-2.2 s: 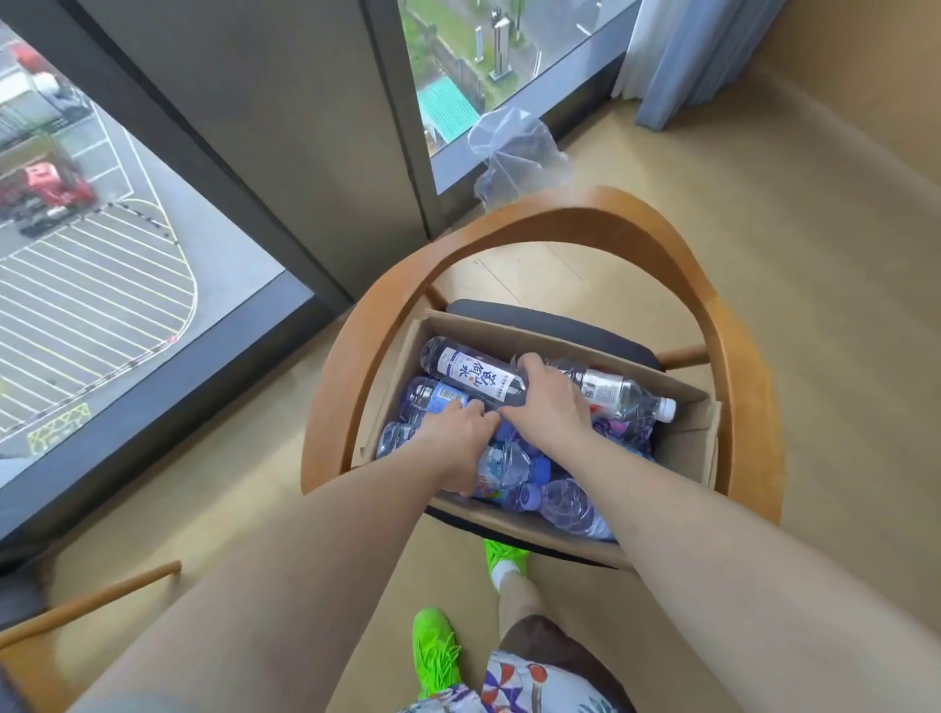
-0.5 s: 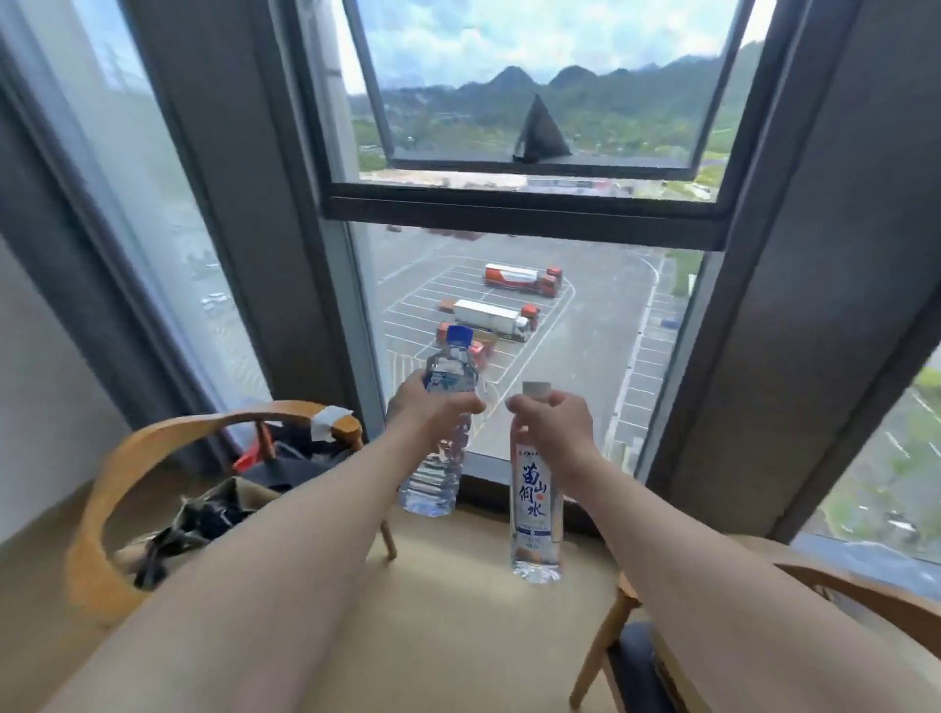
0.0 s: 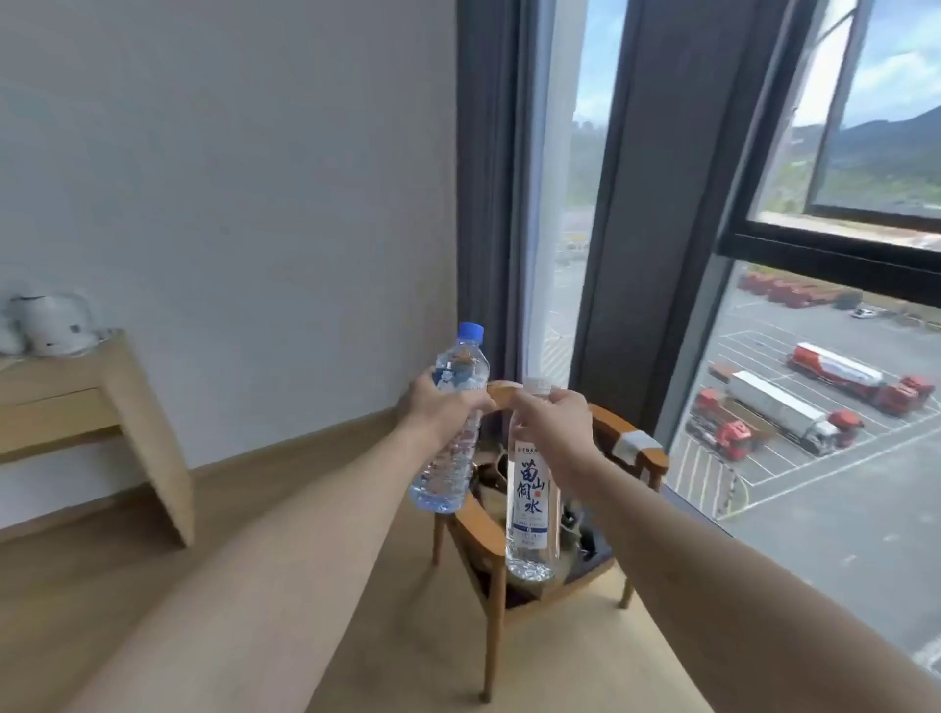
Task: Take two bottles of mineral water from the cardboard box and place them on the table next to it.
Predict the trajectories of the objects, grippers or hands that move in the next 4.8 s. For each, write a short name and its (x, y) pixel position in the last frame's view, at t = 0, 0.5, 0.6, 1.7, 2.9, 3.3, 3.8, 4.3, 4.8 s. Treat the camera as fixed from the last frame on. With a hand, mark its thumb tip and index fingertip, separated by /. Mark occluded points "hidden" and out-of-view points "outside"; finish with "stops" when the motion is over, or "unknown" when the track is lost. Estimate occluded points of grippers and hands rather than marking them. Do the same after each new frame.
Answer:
white-capped bottle with white calligraphy label: (532, 485) (116, 415) (77, 411) outside outside outside outside outside outside
clear bottle with dark blue cap: (451, 422) (59, 413) (8, 415) outside outside outside outside outside outside
left hand: (492, 398)/(469, 383) (122, 384)/(95, 379) (68, 385)/(42, 383) outside outside outside outside outside outside
right hand: (510, 403)/(516, 415) (137, 372)/(147, 382) (84, 373)/(95, 380) outside outside outside outside outside outside

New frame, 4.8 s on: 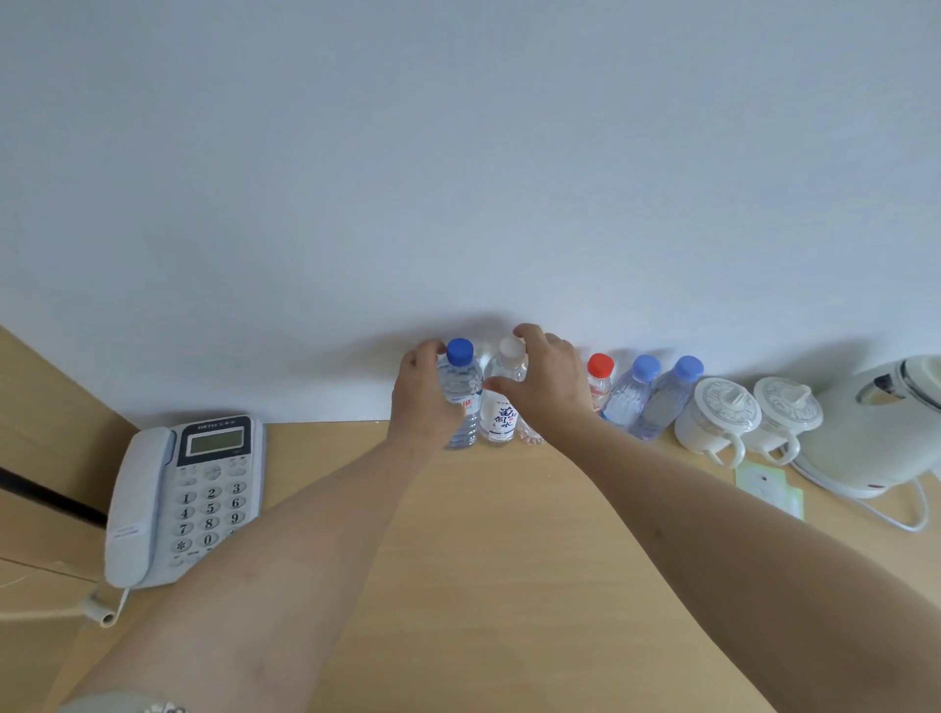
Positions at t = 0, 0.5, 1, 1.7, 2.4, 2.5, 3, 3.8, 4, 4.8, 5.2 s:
white-capped bottle with white calligraphy label: (501, 397) (528, 428) (559, 464) stops
left hand: (463, 403)/(446, 355) (619, 404)/(621, 335) outside unknown
right hand: (486, 378)/(517, 334) (650, 425)/(686, 362) outside unknown

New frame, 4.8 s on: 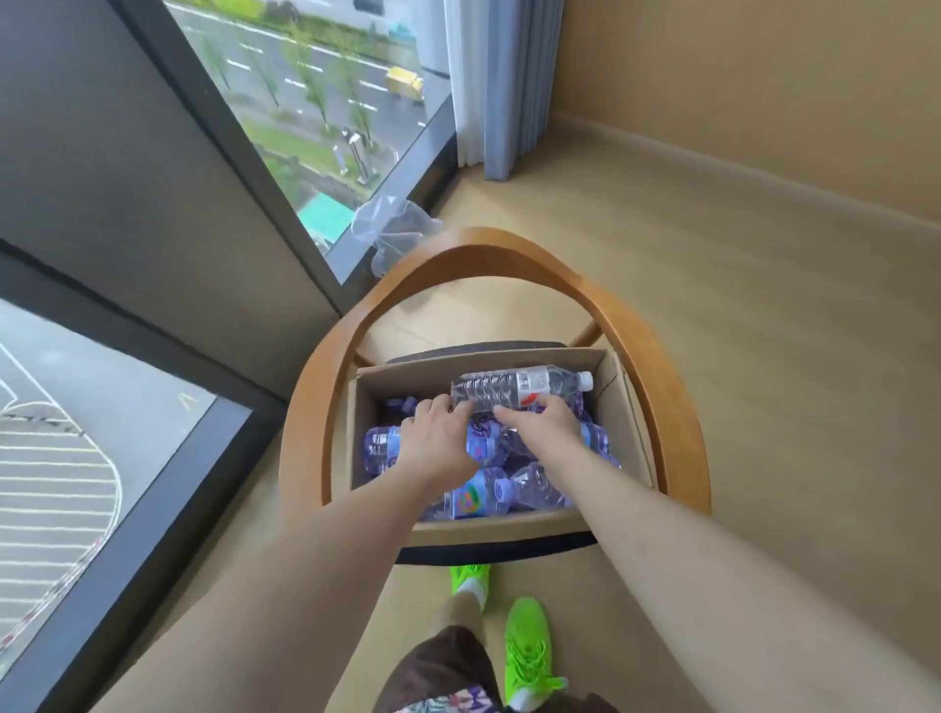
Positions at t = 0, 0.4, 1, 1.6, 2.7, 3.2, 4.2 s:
white-capped ribbed bottle with red and white label: (520, 388) (519, 387) (524, 385) (499, 388) hidden hidden hidden
purple-capped Ganten bottle with blue label: (426, 445) (425, 441) (426, 450) (406, 491) hidden hidden hidden
left hand: (473, 460)/(467, 404) (438, 481)/(453, 426) (435, 489)/(458, 439) (436, 523)/(395, 448) unknown
right hand: (492, 408)/(521, 406) (509, 364)/(527, 381) (506, 361)/(539, 385) (458, 395)/(493, 344) unknown

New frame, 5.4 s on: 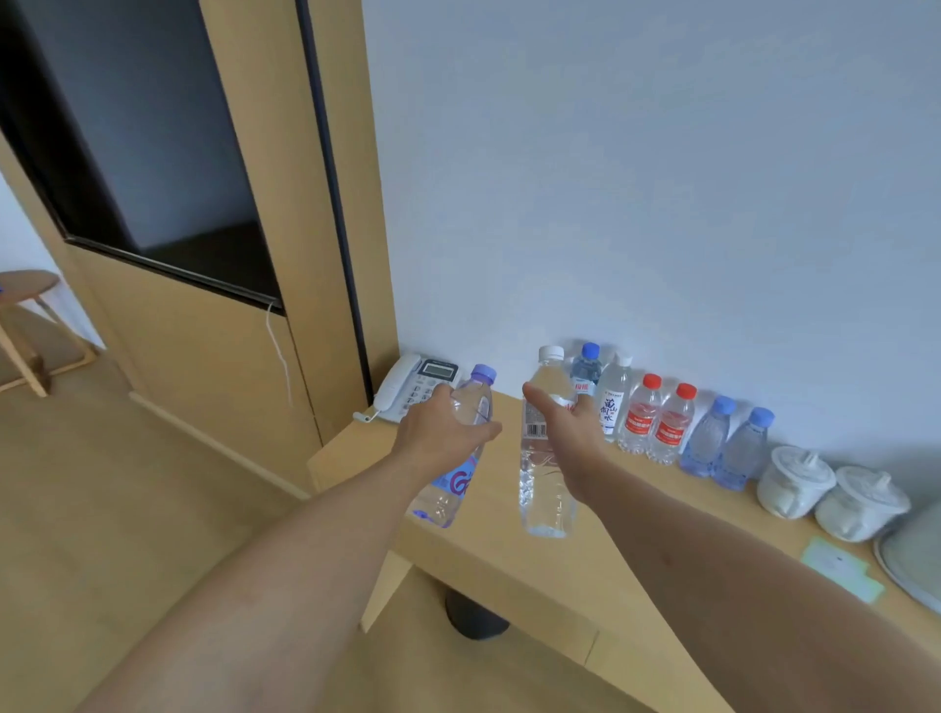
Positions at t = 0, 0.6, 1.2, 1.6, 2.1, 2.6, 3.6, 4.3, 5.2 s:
white-capped ribbed bottle with red and white label: (548, 444) (502, 368) (528, 357) (532, 352) (531, 347) (530, 345) (526, 368) hidden hidden
purple-capped Ganten bottle with blue label: (454, 448) (450, 355) (489, 364) (503, 358) (510, 353) (505, 348) (495, 362) hidden hidden
left hand: (505, 420)/(463, 409) (487, 367)/(480, 347) (490, 383)/(499, 370) (505, 376)/(519, 357) (511, 366)/(523, 348) (511, 359)/(524, 335) (770, 552)/(818, 496) unknown
right hand: (528, 383)/(556, 392) (511, 356)/(539, 360) (530, 355)/(556, 362) (530, 347)/(560, 359) (535, 346)/(554, 350) (542, 341)/(566, 344) (748, 591)/(847, 578) unknown

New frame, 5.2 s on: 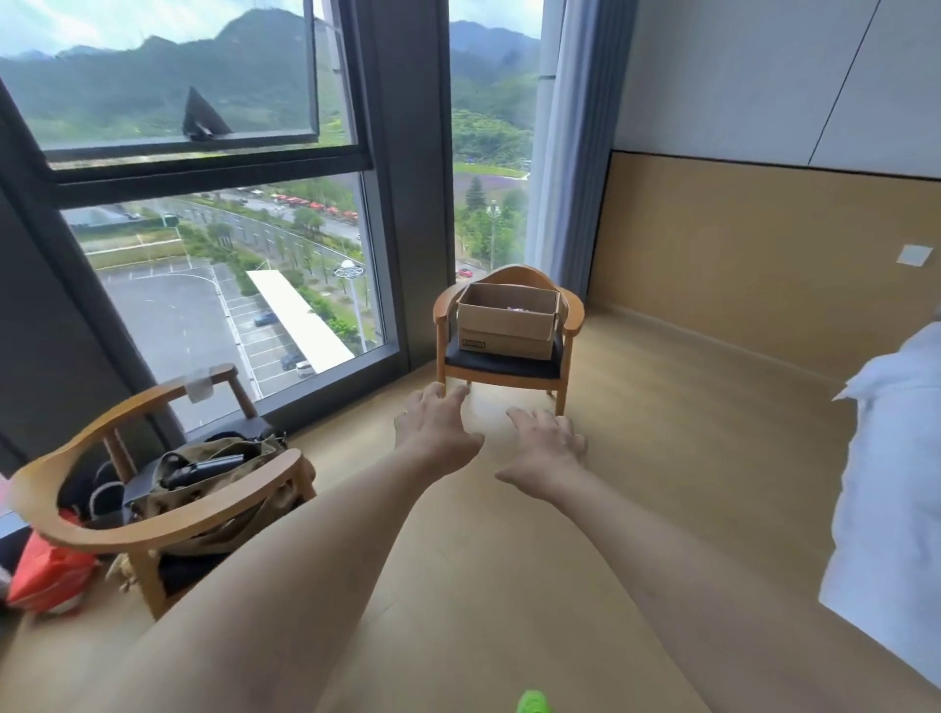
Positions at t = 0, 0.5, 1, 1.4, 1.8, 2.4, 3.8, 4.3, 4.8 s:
purple-capped Ganten bottle with colorful label: hidden hidden hidden hidden (492, 288) (488, 320) (480, 242) (419, 226) (357, 259)
purple-capped Ganten bottle with colorful label: hidden hidden hidden hidden (522, 292) (531, 317) (504, 245) (450, 224) (394, 245)
left hand: (481, 436)/(465, 386) (504, 318)/(493, 294) (501, 290)/(497, 274) (495, 270)/(492, 259) (498, 287)/(494, 279) (496, 317)/(495, 315) (492, 236)/(480, 245) (431, 217)/(410, 222) (370, 237)/(345, 248)
right hand: (495, 465)/(507, 411) (514, 334)/(522, 304) (512, 300)/(521, 281) (510, 285)/(521, 270) (516, 295)/(522, 288) (520, 315)/(515, 319) (496, 243)/(501, 238) (435, 219)/(438, 214) (376, 239)/(372, 233)

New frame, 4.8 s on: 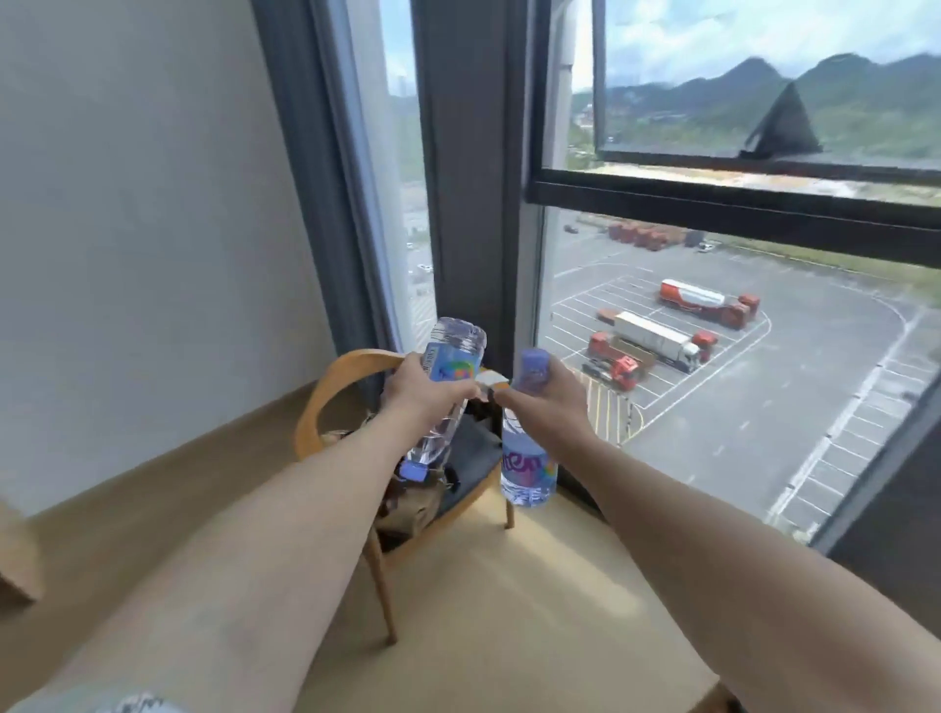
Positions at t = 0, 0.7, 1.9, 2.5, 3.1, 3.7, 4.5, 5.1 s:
purple-capped Ganten bottle with colorful label: (441, 397) outside outside outside outside outside outside outside
purple-capped Ganten bottle with colorful label: (529, 431) outside outside outside outside outside outside outside
left hand: (479, 384)/(447, 369) outside outside outside outside outside outside outside
right hand: (497, 394)/(517, 382) outside outside outside outside outside outside outside

